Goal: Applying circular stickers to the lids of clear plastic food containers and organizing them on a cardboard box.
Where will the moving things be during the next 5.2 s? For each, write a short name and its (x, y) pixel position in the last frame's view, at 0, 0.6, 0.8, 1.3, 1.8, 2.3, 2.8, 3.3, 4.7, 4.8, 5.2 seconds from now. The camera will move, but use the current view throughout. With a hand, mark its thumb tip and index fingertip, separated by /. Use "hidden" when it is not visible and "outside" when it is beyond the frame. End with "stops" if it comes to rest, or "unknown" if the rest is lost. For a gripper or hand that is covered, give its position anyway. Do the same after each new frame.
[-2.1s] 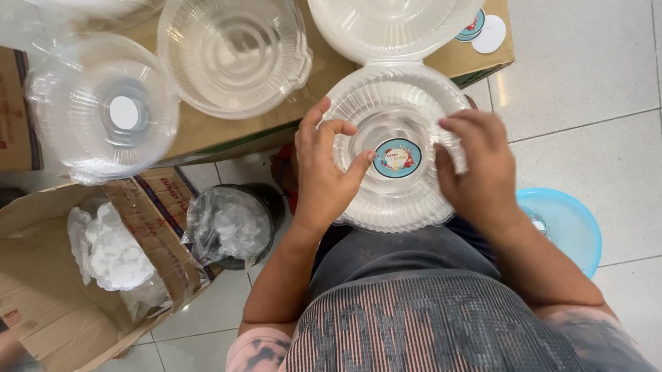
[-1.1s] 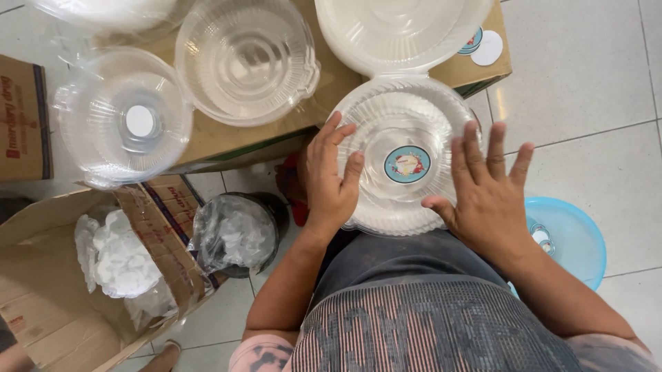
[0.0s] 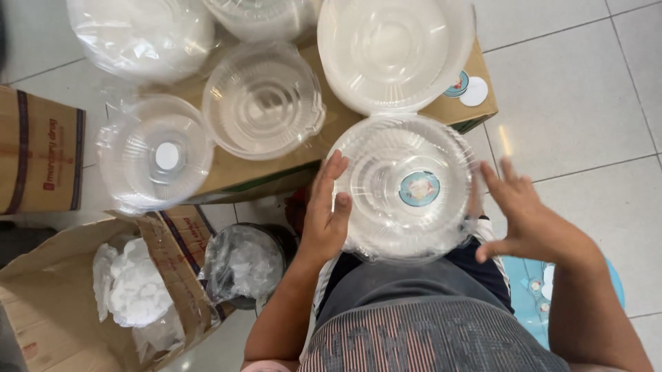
clear hinged plastic container with blue sticker: (393, 116) (409, 61) (381, 17) (208, 116) stops
round blue sticker with white back: (474, 91) (474, 91) (474, 91) (474, 91) (474, 91) (474, 91) (474, 91) (474, 91) (496, 87) (479, 111) (471, 162)
left hand: (344, 196)/(338, 154) (323, 94)/(321, 82) (261, 46)/(281, 49) (183, 168)/(141, 190) (229, 109)/(181, 97) (245, 111)/(208, 92) (384, 184)/(374, 148) (381, 171)/(372, 140) (417, 198)/(409, 159) (441, 169)/(430, 127) (465, 157)/(465, 158)
right hand: (475, 260)/(483, 164) (586, 135)/(547, 59) (443, 104)/(438, 99) (424, 110)/(424, 90) (421, 111)/(423, 90) (438, 39)/(479, 2) (457, 38)/(470, 1) (474, 10)/(482, 9) (503, 91)/(505, 88) (489, 113)/(494, 109) (465, 156)/(470, 154)

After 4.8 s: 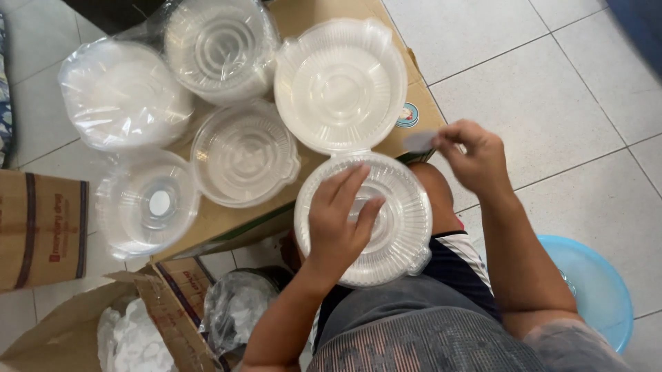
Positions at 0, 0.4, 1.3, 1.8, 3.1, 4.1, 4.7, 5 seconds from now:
round blue sticker with white back: (420, 142) (405, 187) (401, 206) (391, 200) (368, 176) (364, 177) (373, 180) (372, 182)
left hand: (386, 199)/(368, 165) (399, 186)/(399, 188) (391, 212)/(393, 212) (365, 206)/(369, 205) (370, 196)/(370, 192) (368, 196)/(367, 191) (366, 189)/(363, 187) (368, 190)/(364, 186)
right hand: (433, 141)/(435, 137) (405, 184)/(408, 182) (402, 200)/(403, 205) (407, 206)/(414, 200) (377, 191)/(375, 195) (373, 191)/(368, 195) (376, 184)/(366, 186) (373, 183)/(367, 187)

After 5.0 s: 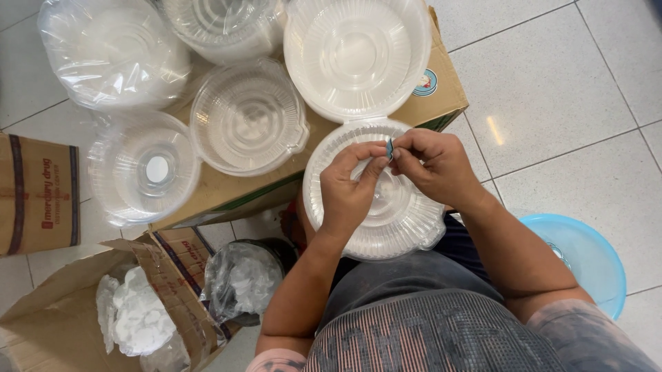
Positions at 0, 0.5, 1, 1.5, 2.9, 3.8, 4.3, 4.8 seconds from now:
left hand: (389, 156)/(385, 152) (389, 159)/(386, 154) (387, 157)/(385, 153) (385, 157)/(384, 154) (389, 177)/(388, 152) (384, 154)/(380, 150) (384, 153)/(383, 148) (379, 151)/(377, 149)

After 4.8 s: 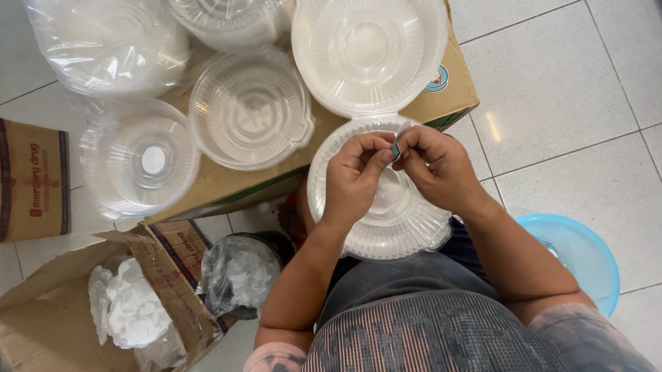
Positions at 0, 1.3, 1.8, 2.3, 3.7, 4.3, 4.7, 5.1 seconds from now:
round blue sticker with white back: (396, 148) (398, 148) (398, 134) (397, 136) (404, 142) (403, 144) (403, 142) (404, 152)
left hand: (390, 151)/(388, 148) (391, 157)/(391, 157) (397, 161)/(398, 159) (398, 159)/(400, 156) (395, 162)/(392, 163) stops
right hand: (402, 151)/(393, 154) (400, 150)/(400, 155) (406, 153)/(403, 159) (411, 147)/(407, 153) (403, 152)/(400, 162) (403, 151)/(402, 158) (400, 156)/(397, 163) (404, 156)/(405, 162)

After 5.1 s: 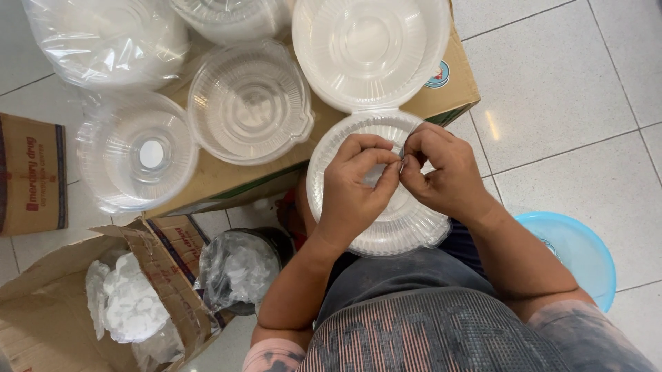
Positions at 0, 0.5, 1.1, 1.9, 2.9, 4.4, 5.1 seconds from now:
round blue sticker with white back: (404, 148) (401, 137) (398, 143) (399, 143) (322, 183) (484, 114) (487, 121)
white sticker backing paper: hidden hidden hidden hidden (329, 178) (215, 293) (253, 259)
left hand: (397, 160)/(396, 160) (392, 161)/(393, 159) (394, 162)/(394, 157) (393, 166)/(390, 163) (329, 197)/(326, 201) (227, 291)/(216, 286) (167, 278)/(151, 284)
right hand: (405, 151)/(406, 158) (403, 154)/(402, 162) (400, 154)/(401, 162) (402, 154)/(403, 162) (322, 205)/(325, 198) (524, 122)/(498, 98) (504, 132)/(508, 123)

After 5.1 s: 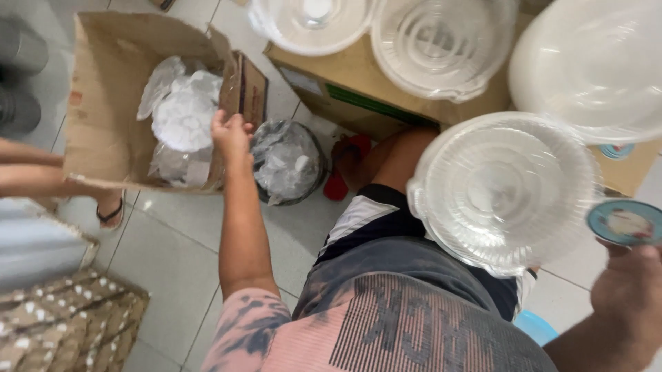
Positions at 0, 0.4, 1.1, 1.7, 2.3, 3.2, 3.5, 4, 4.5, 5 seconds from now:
round blue sticker with white back: (626, 222) (560, 215) (543, 200) (541, 198) (517, 201) (509, 203) (507, 201) (505, 200) (504, 191) (510, 199)
left hand: (241, 118)/(223, 113) (501, 179)/(511, 140) (535, 191)/(524, 192) (542, 184)/(529, 181) (515, 190)/(518, 179) (504, 191)/(519, 165) (501, 189)/(517, 164) (498, 190)/(517, 160) (494, 184)/(508, 157) (485, 165)/(504, 133)
right hand: (632, 243)/(645, 239) (580, 241)/(573, 234) (557, 220)/(560, 208) (569, 200)/(564, 203) (542, 211)/(539, 215) (534, 208)/(533, 214) (531, 206)/(530, 213) (526, 204)/(532, 215) (486, 218)/(510, 187) (457, 240)/(513, 192)

